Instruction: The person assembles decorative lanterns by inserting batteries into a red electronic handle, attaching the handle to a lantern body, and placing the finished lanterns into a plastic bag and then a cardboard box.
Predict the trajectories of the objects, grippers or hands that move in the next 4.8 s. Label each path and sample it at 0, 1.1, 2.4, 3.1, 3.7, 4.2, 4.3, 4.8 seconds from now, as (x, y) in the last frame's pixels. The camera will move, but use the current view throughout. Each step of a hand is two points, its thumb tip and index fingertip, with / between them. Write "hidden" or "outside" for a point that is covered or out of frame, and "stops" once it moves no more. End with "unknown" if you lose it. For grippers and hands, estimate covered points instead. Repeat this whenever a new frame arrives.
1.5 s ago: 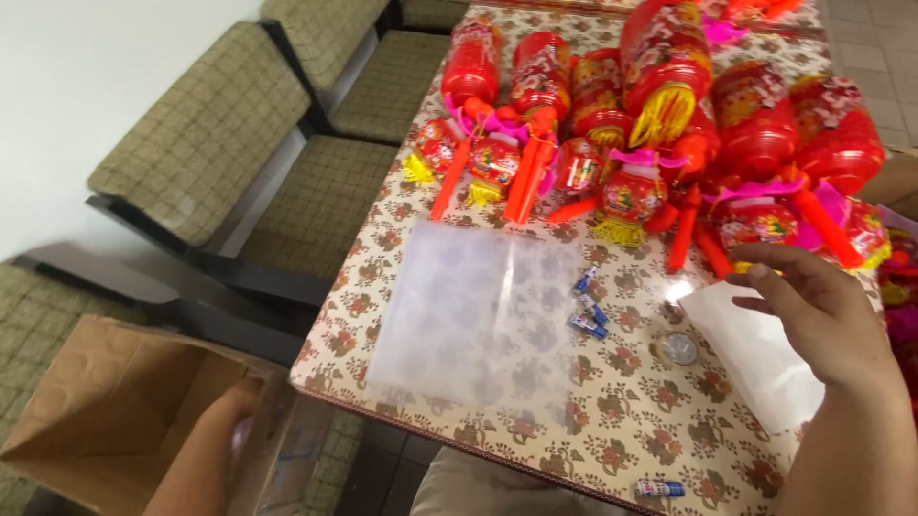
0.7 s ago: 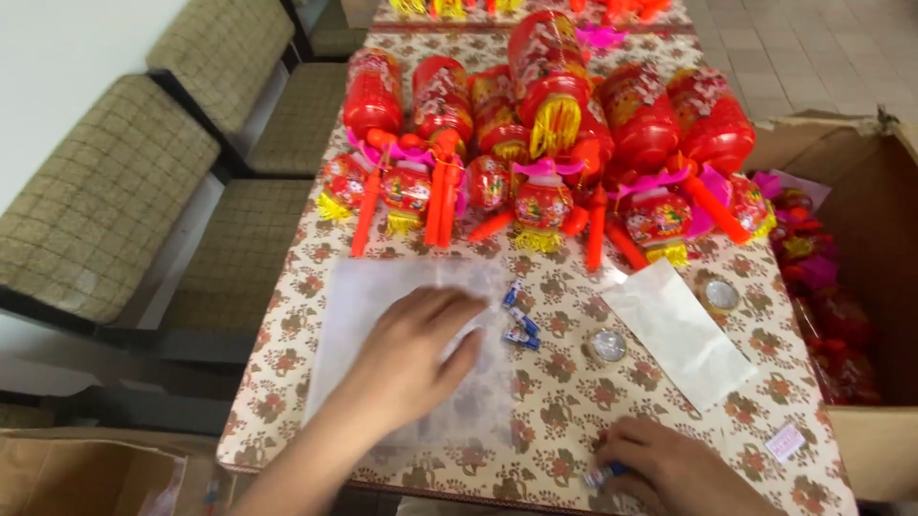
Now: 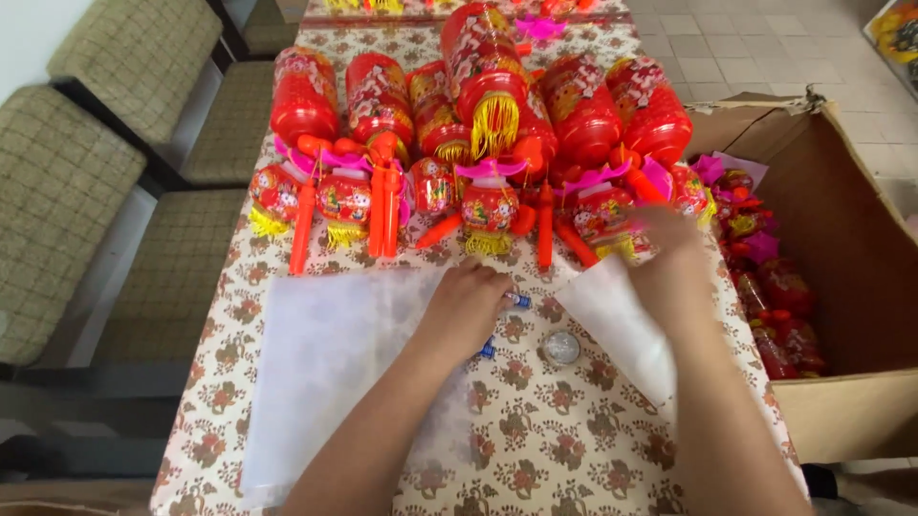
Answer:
small red lantern with pink top and yellow tassel: (683, 189) (663, 178) (632, 206) (388, 355) (352, 345) stops
red plastic handle tube: (645, 191) (778, 96) (891, 198) (564, 300) (547, 316) (555, 315) (561, 313) (553, 320)
left hand: (507, 305)/(507, 297) (613, 209)/(617, 182) (674, 149)/(665, 146) (435, 291)/(436, 245) (505, 313)/(520, 293) (503, 315)/(513, 300) stops
right hand: (606, 245)/(622, 209) (779, 99)/(786, 85) (889, 246)/(780, 217) (593, 306)/(570, 300) (568, 308)/(582, 344) (567, 319)/(552, 310) (562, 324)/(557, 305) (562, 326)/(553, 309)

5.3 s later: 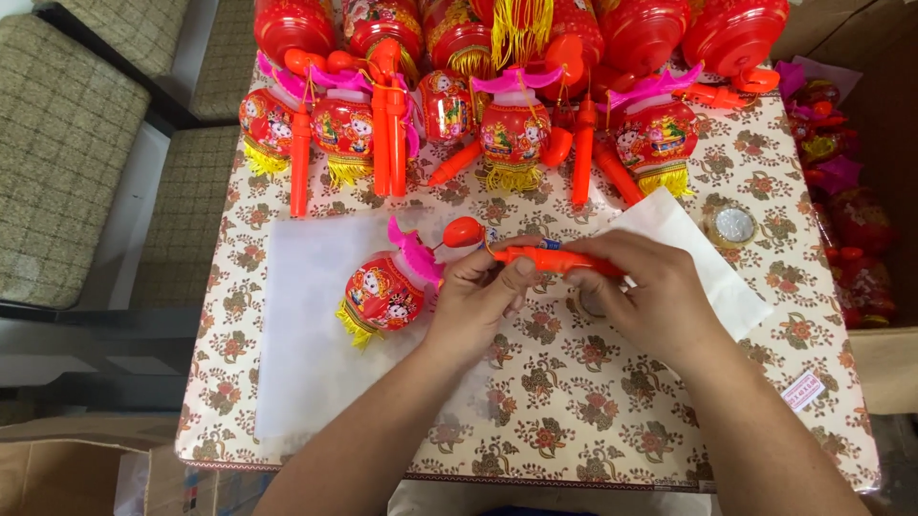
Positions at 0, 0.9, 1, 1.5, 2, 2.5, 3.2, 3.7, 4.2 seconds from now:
red plastic handle tube: (577, 262) (566, 232) (588, 235) (581, 255) (559, 256) (560, 253) (575, 242) (568, 250) (559, 258)
blue and white battery: (545, 244) (545, 244) (545, 244) (527, 263) (500, 240) (524, 244) hidden hidden hidden
blue and white battery: (497, 283) (497, 283) (497, 283) (497, 283) (497, 283) (497, 283) (497, 283) (501, 255) (495, 245)
left hand: (527, 263)/(533, 245) (490, 233)/(499, 254) (491, 244)/(500, 249) (522, 248)/(524, 236) (501, 239)/(489, 213) (530, 259)/(520, 218) (476, 276)/(513, 270) (498, 262)/(518, 247) (507, 248)/(506, 233)
right hand: (570, 272)/(567, 247) (564, 256)/(565, 228) (566, 260)/(579, 232) (557, 286)/(568, 262) (549, 273)/(550, 253) (552, 267)/(554, 246) (572, 257)/(571, 236) (565, 262)/(564, 243) (554, 270)/(555, 252)

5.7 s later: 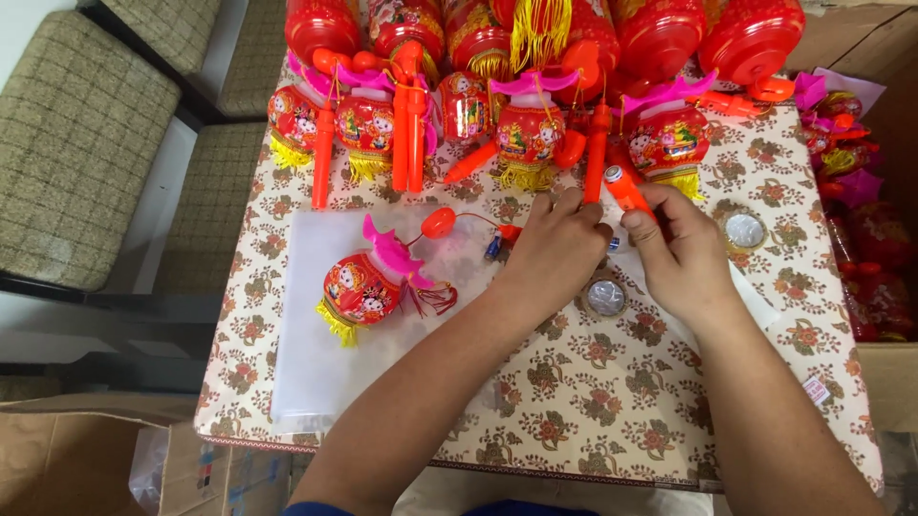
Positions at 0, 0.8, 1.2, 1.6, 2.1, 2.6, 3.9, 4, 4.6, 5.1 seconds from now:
red plastic handle tube: (628, 193) (572, 230) (567, 236) (563, 242) (565, 245) (583, 246) (579, 247) (576, 245) (576, 249) (582, 253)
blue and white battery: (614, 175) (548, 216) (538, 226) hidden hidden hidden hidden hidden hidden hidden
blue and white battery: (611, 244) hidden hidden hidden hidden hidden hidden hidden hidden (584, 233)
left hand: (592, 237)/(595, 239) (520, 234)/(525, 210) (520, 237)/(524, 213) (525, 246)/(523, 230) (529, 247)/(527, 234) (532, 248)/(524, 236) (533, 251)/(519, 241) (534, 251)/(521, 242) (538, 258)/(538, 236) (548, 253)/(547, 237)
right hand: (627, 212)/(625, 202) (569, 243)/(563, 228) (563, 252)/(559, 235) (557, 253)/(556, 233) (557, 254)/(555, 230) (566, 257)/(577, 229) (570, 259)/(581, 237) (572, 248)/(575, 235) (567, 257)/(570, 236) (584, 267)/(581, 257)

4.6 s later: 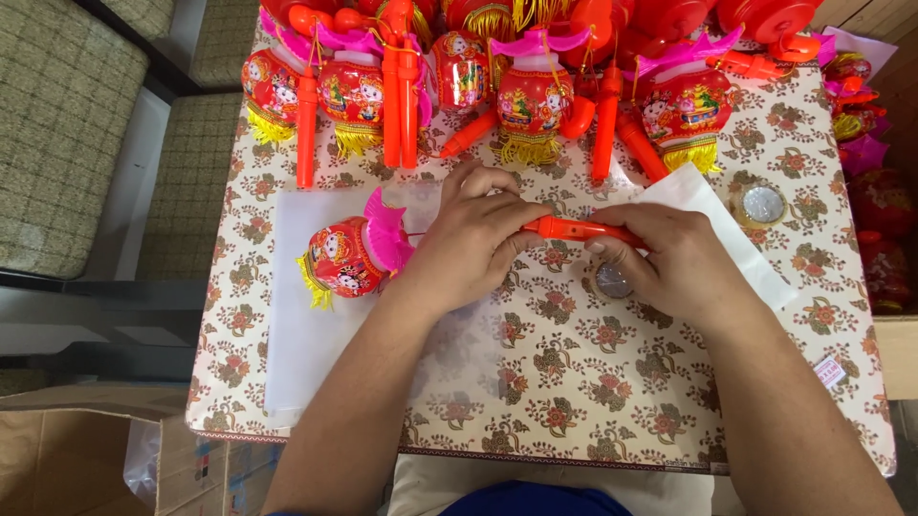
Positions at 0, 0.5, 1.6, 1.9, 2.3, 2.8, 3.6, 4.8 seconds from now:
small red lantern with pink top and yellow tassel: (350, 257) (350, 257) (377, 248) (364, 204) (405, 168) (401, 160) (399, 183) (387, 209)
red plastic handle tube: (591, 231) (597, 235) (606, 224) (620, 213) (609, 217) stops
left hand: (549, 241)/(549, 216) (561, 236)/(560, 218) (373, 292)/(381, 199) (378, 257)/(357, 147) (400, 214)/(347, 113) (396, 215)/(326, 87) (381, 242)/(337, 84) (378, 212)/(342, 159)
right hand: (581, 240)/(584, 216) (598, 250)/(594, 238) (603, 231)/(592, 220) (619, 218)/(607, 213) (618, 218)/(604, 222) (613, 222)/(604, 211) (610, 229)/(602, 218) (620, 225)/(602, 220)

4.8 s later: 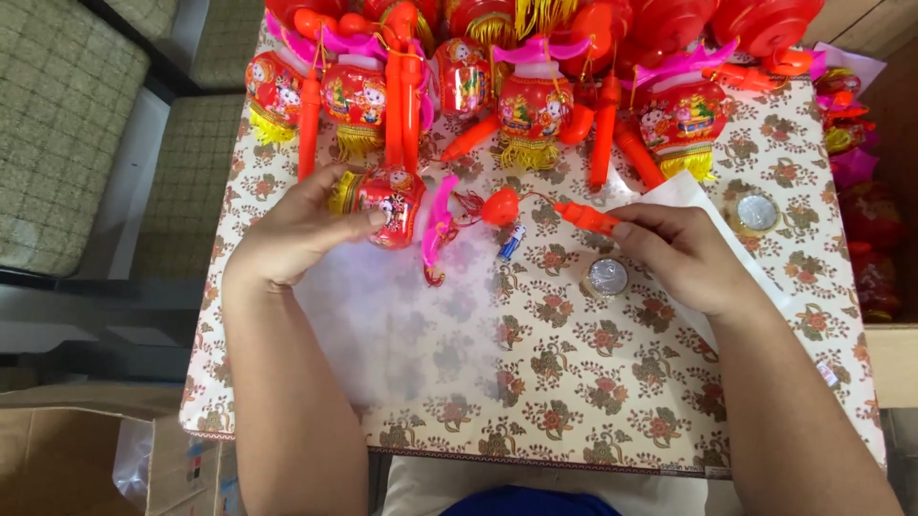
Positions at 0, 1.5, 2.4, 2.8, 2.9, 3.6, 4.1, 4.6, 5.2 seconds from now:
small red lantern with pink top and yellow tassel: (390, 208) (370, 249) stops
red plastic handle tube: (607, 224) (590, 234) (584, 240) (581, 236) (580, 233) (577, 232) (588, 234) (590, 236) (594, 242)
left hand: (381, 211)/(345, 158) (538, 237)/(558, 222) (550, 250)/(561, 224) (563, 258)/(556, 223) (559, 256)/(555, 221) (560, 255)/(556, 220) (562, 256)/(559, 220) (566, 259)/(557, 223) (569, 261)/(560, 229)
right hand: (619, 229)/(602, 224) (593, 245)/(577, 220) (596, 248)/(579, 229) (592, 247)/(578, 218) (589, 244)/(578, 218) (585, 243)/(578, 211) (594, 240)/(581, 218) (580, 248)/(573, 215) (591, 249)/(585, 221)

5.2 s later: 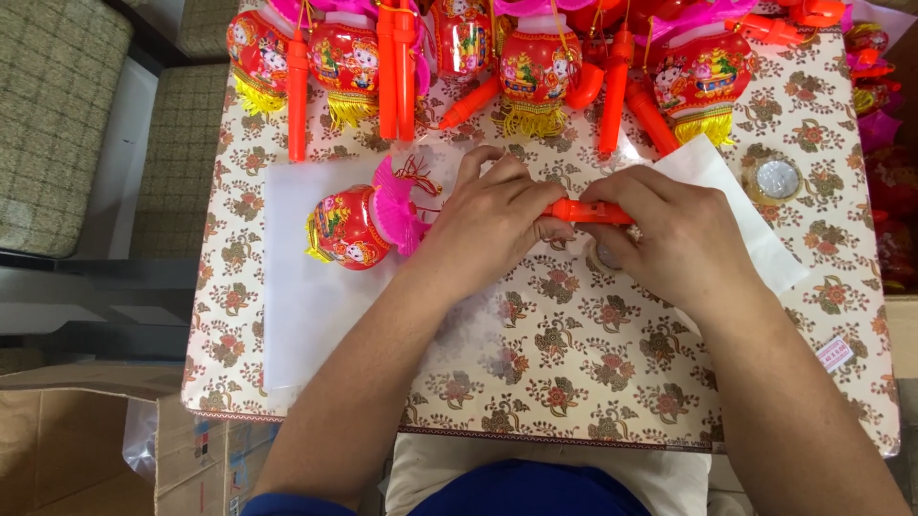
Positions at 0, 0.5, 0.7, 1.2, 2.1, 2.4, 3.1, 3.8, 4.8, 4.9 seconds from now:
red plastic handle tube: (600, 214) (587, 208) (588, 205) (618, 192) (581, 225) (602, 210) (646, 195) (630, 182) (616, 186) (612, 189)
blue and white battery: hidden hidden hidden (585, 190) (548, 233) (558, 225) (570, 239) (580, 251) (571, 242) (571, 242)
left hand: (573, 235)/(564, 201) (567, 235)/(560, 201) (566, 233)/(563, 196) (559, 256)/(564, 214) (557, 173)/(596, 232) (568, 183)/(594, 215) (589, 220)/(603, 215) (567, 258)/(566, 253) (533, 205)/(557, 163) (533, 206)/(559, 169)
right hand: (596, 221)/(590, 192) (579, 221)/(574, 185) (589, 215)/(579, 184) (615, 200)/(604, 175) (594, 225)/(576, 209) (605, 203)/(595, 202) (651, 183)/(622, 196) (638, 186)/(628, 164) (630, 200)/(609, 173) (627, 201)/(606, 175)

